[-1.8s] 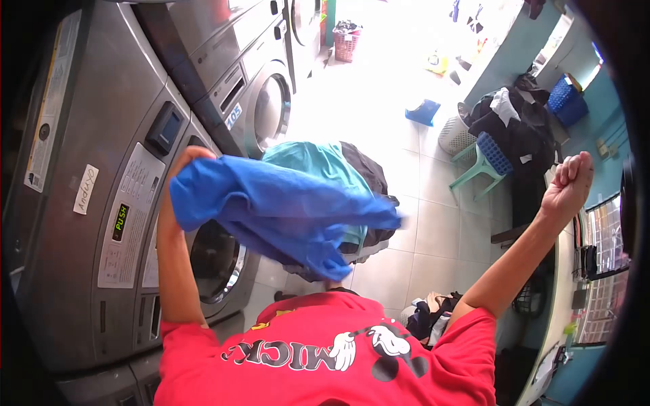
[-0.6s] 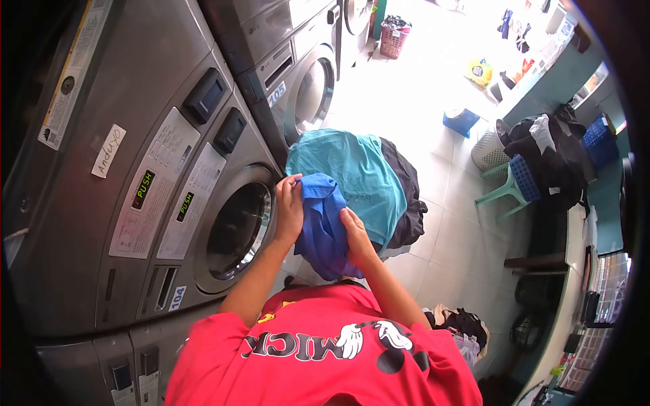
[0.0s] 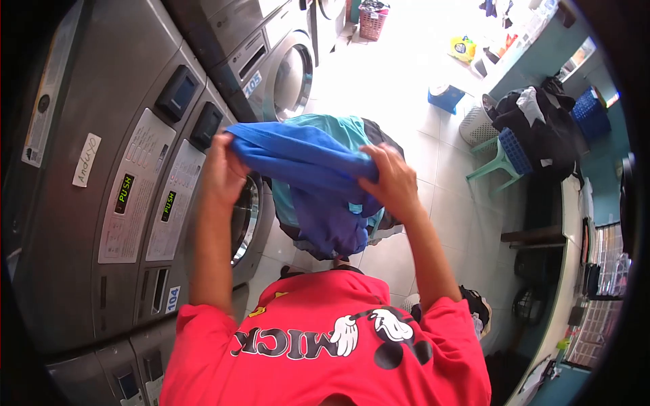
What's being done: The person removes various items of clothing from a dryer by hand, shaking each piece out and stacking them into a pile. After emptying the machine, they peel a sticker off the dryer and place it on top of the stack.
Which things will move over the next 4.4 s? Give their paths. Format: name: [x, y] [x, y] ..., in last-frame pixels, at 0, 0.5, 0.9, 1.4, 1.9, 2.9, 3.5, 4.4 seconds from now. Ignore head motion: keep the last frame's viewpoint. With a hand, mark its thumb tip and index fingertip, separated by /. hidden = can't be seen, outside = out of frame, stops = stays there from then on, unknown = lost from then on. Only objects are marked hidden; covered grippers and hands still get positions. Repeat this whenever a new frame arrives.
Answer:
blue T-shirt: [310, 181] [317, 159] [336, 166] [356, 144] [356, 122] [207, 127] stops
left hand: [231, 134]/[238, 129] [188, 111]/[200, 110] [141, 162]/[132, 138] [200, 49]/[209, 31] [245, 158]/[249, 157] [70, 324]/[62, 321] [50, 314]/[48, 314] [53, 281]/[46, 285]
right hand: [368, 171]/[370, 149] [455, 147]/[453, 139] [538, 182]/[530, 175] [515, 83]/[511, 75] [477, 162]/[478, 163] [105, 105]/[97, 110] [134, 49]/[131, 48] unknown

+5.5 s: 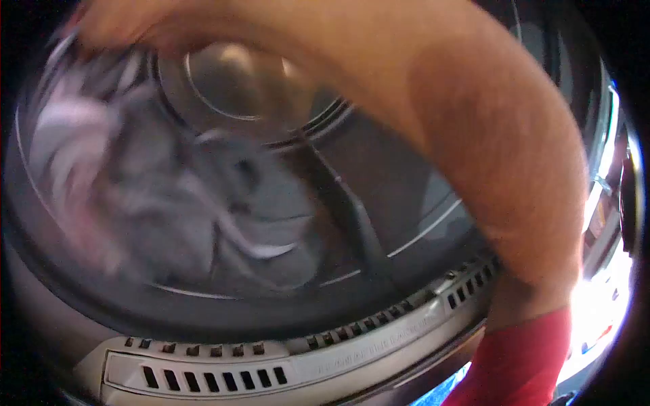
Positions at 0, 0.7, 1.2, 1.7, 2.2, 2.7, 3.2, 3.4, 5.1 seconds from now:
grey shorts with white trim: [173, 188] [476, 197] [320, 229] [144, 252] [345, 280] [145, 8] [404, 236] [506, 94] [459, 52]
right hand: [72, 105]/[71, 91] [492, 118]/[491, 103] unknown

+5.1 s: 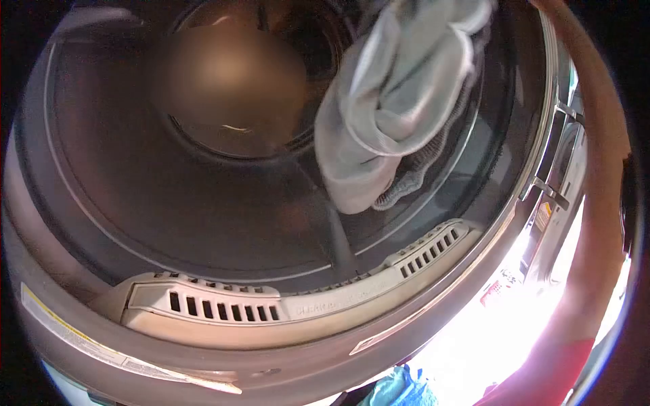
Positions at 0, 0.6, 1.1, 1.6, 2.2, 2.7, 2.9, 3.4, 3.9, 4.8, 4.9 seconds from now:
grey shorts with white trim: [396, 101] [583, 312] [454, 367] outside outside outside outside outside outside [459, 397] [443, 405]
right hand: outside [605, 223]/[605, 189] [506, 381]/[506, 364] outside outside outside outside outside outside outside outside

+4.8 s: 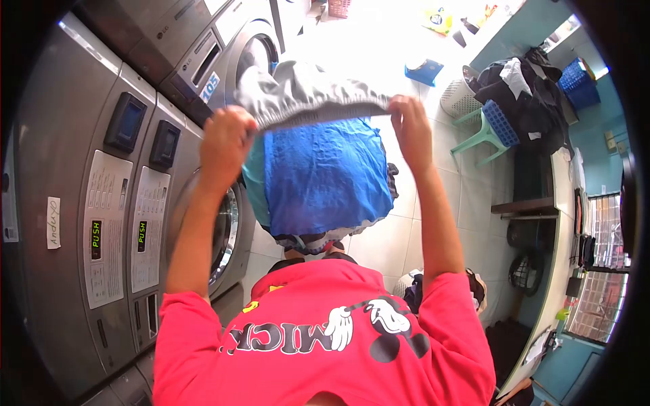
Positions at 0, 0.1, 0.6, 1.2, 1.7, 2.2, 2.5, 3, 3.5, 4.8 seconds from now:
grey shorts with white trim: [310, 98] [313, 121] [313, 149] stops
white handwritten name sticker: [54, 222] [54, 222] [54, 222] [54, 222] [54, 222] [54, 222] [54, 222] [131, 208] [315, 163] [326, 169]
left hand: [250, 132]/[250, 125] [269, 166]/[268, 161] [265, 234]/[262, 221] [254, 240]/[252, 233] [269, 205]/[269, 197] [240, 233]/[238, 225] [232, 243]/[230, 235] [253, 240]/[252, 232] [269, 251]/[271, 244] [274, 269]/[273, 263]
right hand: [396, 111]/[395, 106] [384, 145]/[384, 141] [432, 293]/[358, 284] [303, 231]/[298, 208] [360, 217]/[355, 213] [92, 182]/[93, 179] [50, 218]/[59, 224] [127, 209]/[130, 209] [312, 161]/[314, 164] [327, 193]/[317, 182]

